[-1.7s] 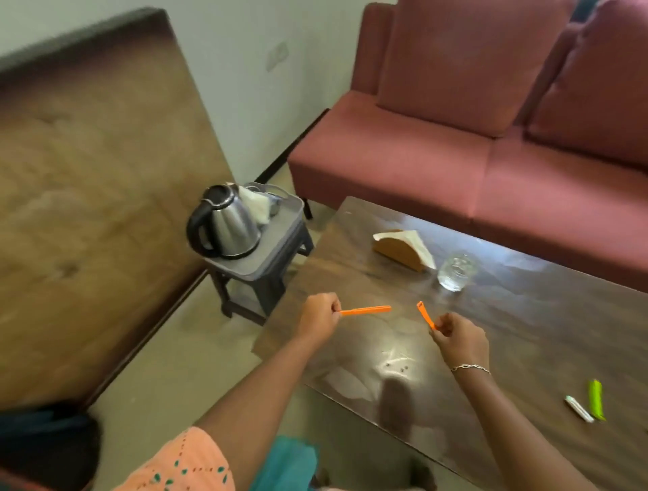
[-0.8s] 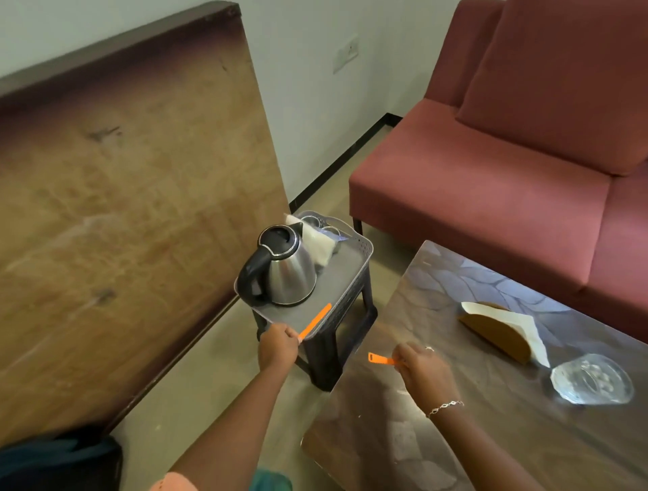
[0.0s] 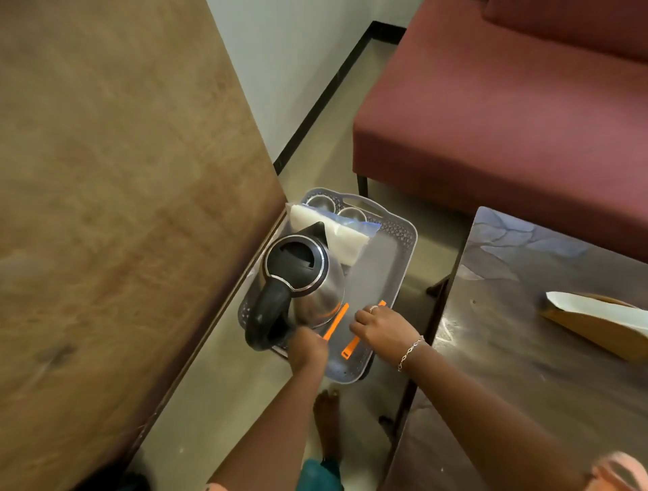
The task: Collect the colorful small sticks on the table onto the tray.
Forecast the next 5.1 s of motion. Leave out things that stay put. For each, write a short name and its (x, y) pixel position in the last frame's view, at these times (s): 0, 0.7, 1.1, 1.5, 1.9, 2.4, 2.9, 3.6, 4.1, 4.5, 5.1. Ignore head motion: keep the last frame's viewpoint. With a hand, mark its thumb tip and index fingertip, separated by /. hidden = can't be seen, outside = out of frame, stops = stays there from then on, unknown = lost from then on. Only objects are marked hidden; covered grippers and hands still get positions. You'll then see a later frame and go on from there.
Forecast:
orange bag clip: (357, 338) (344, 345) (346, 341) (347, 335) stops
left hand: (321, 341)/(318, 343) (329, 343)/(322, 348) (331, 334)/(331, 333) (328, 344)/(329, 336) (341, 345)/(341, 329) (459, 387)/(441, 321) (592, 487)/(563, 395) outside outside outside outside
right hand: (376, 346)/(370, 343) (342, 337)/(343, 331) (361, 317)/(357, 309) (362, 315)/(353, 303) (394, 305)/(387, 291) (514, 384)/(512, 337) (642, 474)/outside outside outside outside outside

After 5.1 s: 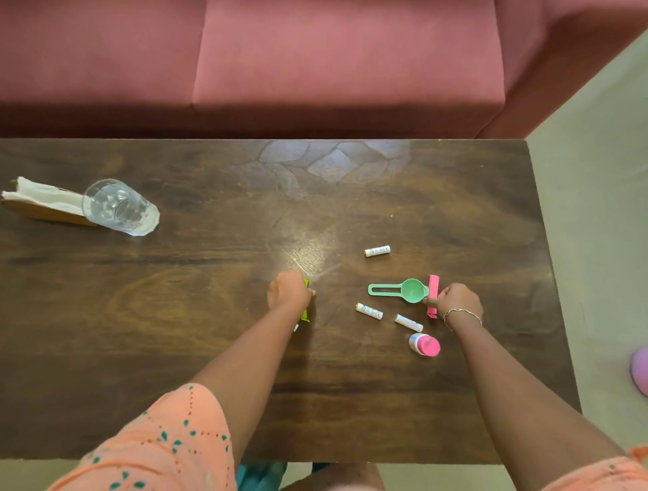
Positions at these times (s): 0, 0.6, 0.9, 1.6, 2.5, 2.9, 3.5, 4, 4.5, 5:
green bag clip: (306, 301) (295, 301) (217, 325) outside outside outside outside outside outside outside
pink bag clip: (433, 296) (447, 286) (382, 291) (5, 372) outside outside outside outside outside outside
left hand: (310, 290)/(297, 287) (293, 294)/(286, 292) (225, 311)/(217, 307) outside outside outside outside outside outside outside
right hand: (422, 301)/(437, 306) (441, 292)/(447, 293) (378, 304)/(386, 302) (16, 376)/(14, 380) outside outside outside outside outside outside

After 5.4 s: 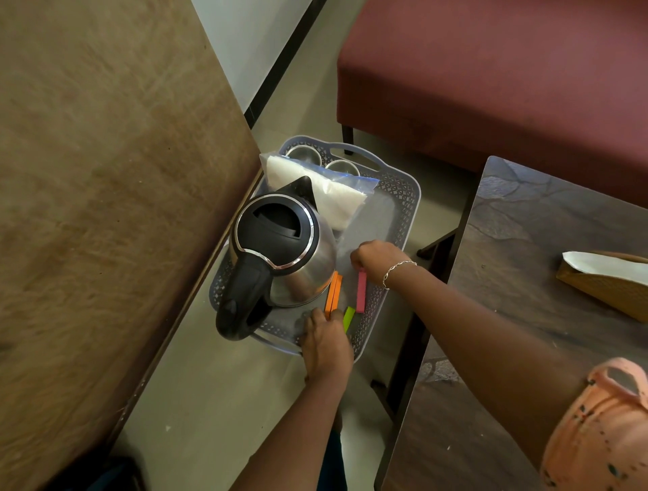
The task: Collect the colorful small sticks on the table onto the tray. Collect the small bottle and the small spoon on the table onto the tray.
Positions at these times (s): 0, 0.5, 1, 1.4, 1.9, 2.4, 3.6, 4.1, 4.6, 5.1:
pink bag clip: (361, 290) (363, 280) (349, 294) (343, 314) stops
left hand: (342, 328)/(337, 309) (340, 329)/(334, 322) (341, 326)/(330, 316) (331, 318)/(324, 303) (333, 314)/(327, 301) (335, 330)/(335, 318) outside outside outside outside
right hand: (374, 266)/(362, 265) (381, 253)/(370, 250) (365, 268)/(358, 267) (359, 285)/(355, 285) (362, 285)/(346, 273) (381, 280)/(363, 256) outside outside outside outside

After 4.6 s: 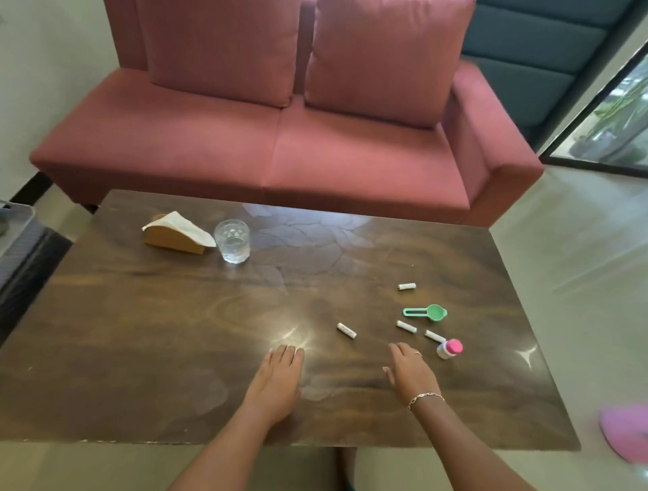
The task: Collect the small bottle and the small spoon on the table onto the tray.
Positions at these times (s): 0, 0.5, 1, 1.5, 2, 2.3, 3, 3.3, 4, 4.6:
white battery: (346, 330) (346, 330) (341, 325) (334, 319) (203, 343) (52, 387) outside outside hidden hidden
white battery: (406, 326) (398, 321) (389, 316) (380, 310) (268, 321) (167, 343) (15, 312) outside outside outside
left hand: (301, 438)/(298, 375) (343, 362)/(346, 338) (348, 320)/(353, 316) (318, 319)/(327, 313) (170, 350)/(185, 335) (6, 394)/(30, 377) outside outside outside outside
right hand: (389, 365)/(390, 348) (411, 318)/(401, 319) (402, 317)/(396, 316) (390, 314)/(379, 307) (282, 343)/(266, 329) (193, 362)/(167, 349) (31, 324)/(11, 315) outside outside outside

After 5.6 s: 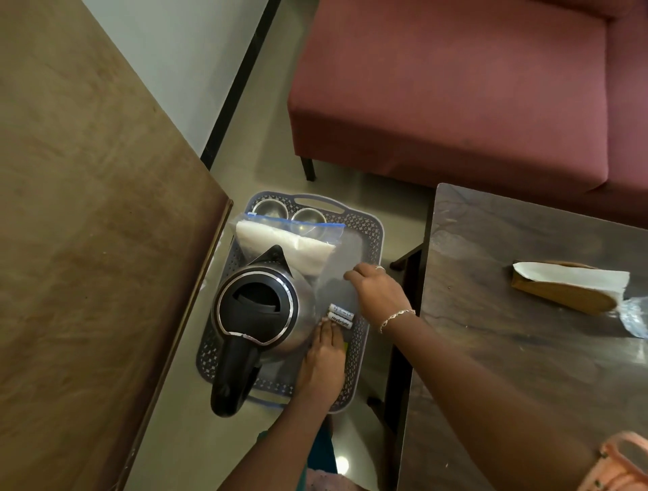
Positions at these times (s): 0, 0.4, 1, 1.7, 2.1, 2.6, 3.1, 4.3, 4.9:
left hand: (331, 356)/(327, 322) (394, 435)/(383, 379) outside outside outside outside outside outside outside
right hand: (369, 292)/(353, 273) (501, 376)/(486, 346) outside outside outside outside outside outside outside

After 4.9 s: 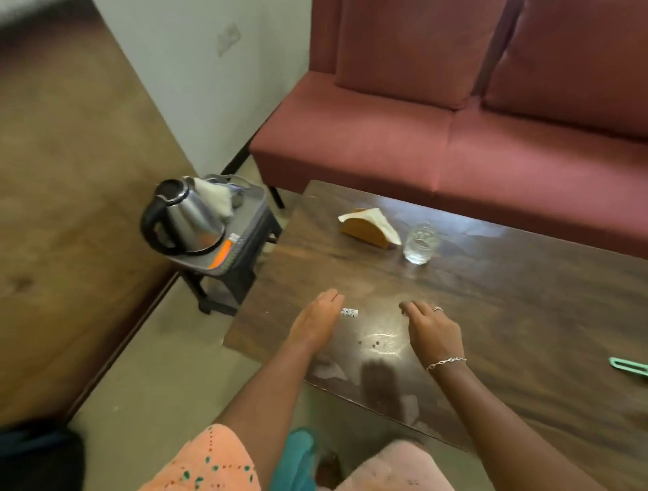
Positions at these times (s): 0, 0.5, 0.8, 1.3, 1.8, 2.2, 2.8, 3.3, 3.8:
white battery: (403, 310) (298, 268) (266, 244) (266, 246) (250, 240) (250, 217) (239, 228) stops
white battery: (348, 312) (250, 281) (216, 245) (233, 225) (246, 236) (245, 239) (239, 236) stops
left hand: (330, 309)/(338, 306) (233, 278)/(238, 274) (199, 238)/(206, 235) (216, 219)/(226, 217) (237, 224)/(244, 225) (236, 235)/(241, 236) (229, 254)/(235, 238) (224, 244)/(230, 226) (244, 280)/(248, 252)
right hand: (420, 339)/(405, 319) (311, 286)/(296, 273) (276, 244)/(268, 244) (271, 244)/(266, 245) (250, 241)/(250, 235) (249, 217)/(249, 214) (241, 223)/(242, 222) (246, 219)/(243, 214) (278, 267)/(283, 241)

